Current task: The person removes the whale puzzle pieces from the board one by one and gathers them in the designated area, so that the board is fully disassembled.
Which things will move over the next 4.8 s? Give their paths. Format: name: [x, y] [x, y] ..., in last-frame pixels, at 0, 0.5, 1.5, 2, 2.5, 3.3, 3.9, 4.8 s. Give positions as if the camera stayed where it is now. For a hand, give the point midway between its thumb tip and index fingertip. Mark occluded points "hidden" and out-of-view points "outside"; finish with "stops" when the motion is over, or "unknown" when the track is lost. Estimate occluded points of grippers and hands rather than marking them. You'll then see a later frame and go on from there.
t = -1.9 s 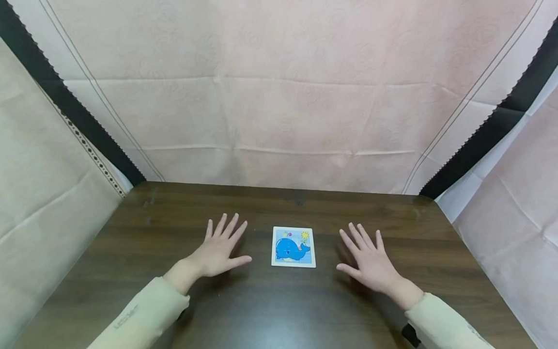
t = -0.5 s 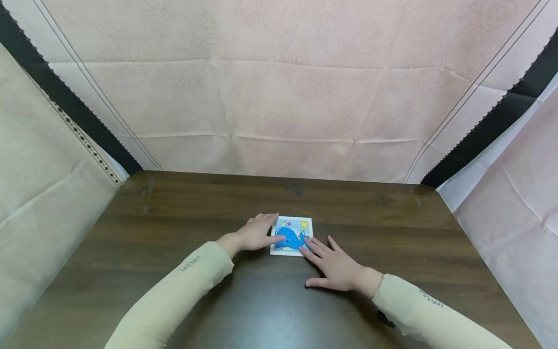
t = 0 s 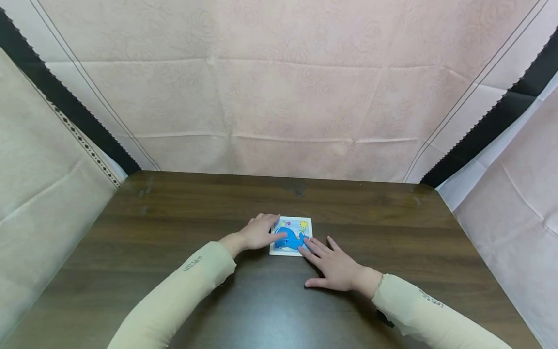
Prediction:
pale blue corner puzzle piece: [281, 224] [280, 223] [280, 224] [280, 224] [275, 217] [244, 209] [224, 214] [219, 221]
left hand: [281, 225] [281, 218] [280, 219] [279, 220] [272, 213] [240, 205] [221, 209] [215, 216]

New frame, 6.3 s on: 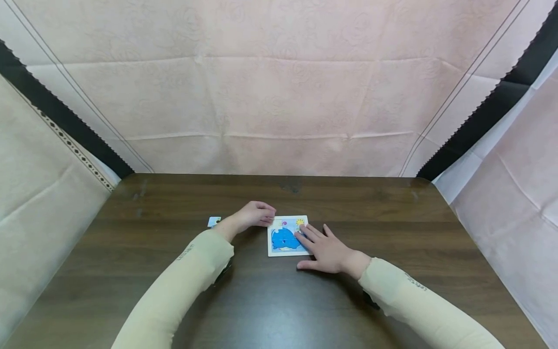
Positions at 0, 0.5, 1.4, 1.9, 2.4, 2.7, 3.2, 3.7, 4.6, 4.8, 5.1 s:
left hand: [273, 213] [277, 216] [280, 217] [281, 216] [280, 219] stops

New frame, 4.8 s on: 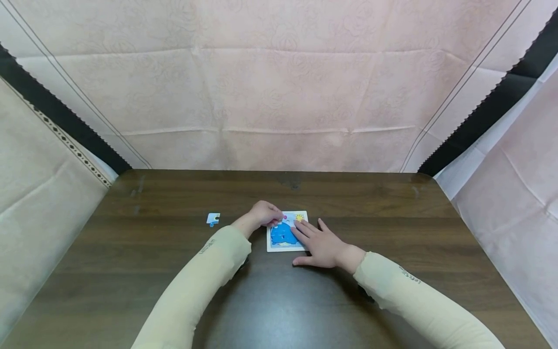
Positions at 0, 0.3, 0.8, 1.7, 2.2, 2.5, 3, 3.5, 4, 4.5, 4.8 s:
pale blue puzzle piece with pink spot: [289, 217] [288, 217] [289, 218] [287, 211] [268, 204] [254, 202] [238, 211] [235, 216] stops
left hand: [281, 217] [281, 217] [281, 217] [280, 212] [260, 205] [246, 203] [230, 211] [227, 216] [226, 213] [224, 207] [236, 202]

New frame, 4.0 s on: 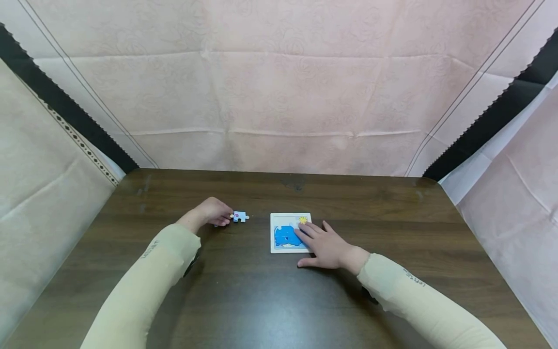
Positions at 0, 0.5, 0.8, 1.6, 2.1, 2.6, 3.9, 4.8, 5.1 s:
puzzle piece with yellow sun: [303, 220] [303, 220] [303, 220] [303, 220] [303, 220] [303, 220] [303, 219] [295, 210] [286, 208]
left hand: [231, 213] [228, 207] [241, 202] [285, 209] [292, 211] [295, 209] [298, 212] [290, 207] [280, 204]

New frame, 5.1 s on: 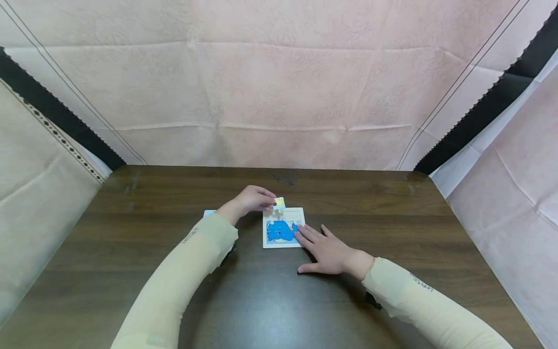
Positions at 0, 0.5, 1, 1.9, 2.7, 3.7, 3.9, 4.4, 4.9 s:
puzzle piece with yellow sun: [279, 204] [264, 203] [254, 208] [254, 210] [254, 210] hidden hidden hidden hidden
left hand: [273, 199] [258, 200] [248, 204] [249, 207] [245, 198] [264, 213] [265, 215] [268, 216] [270, 216]

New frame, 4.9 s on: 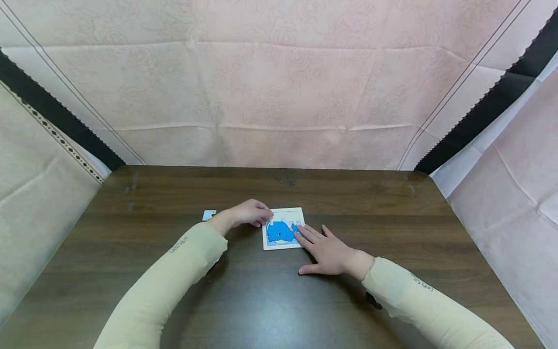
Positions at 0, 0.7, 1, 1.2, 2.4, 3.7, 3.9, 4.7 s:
bright blue whale puzzle piece: [272, 228] [272, 228] [273, 228] [273, 228] [272, 228] [274, 230] [271, 229] [259, 221]
left hand: [271, 216] [271, 220] [272, 220] [272, 220] [273, 222] [275, 225] [272, 224] [257, 216]

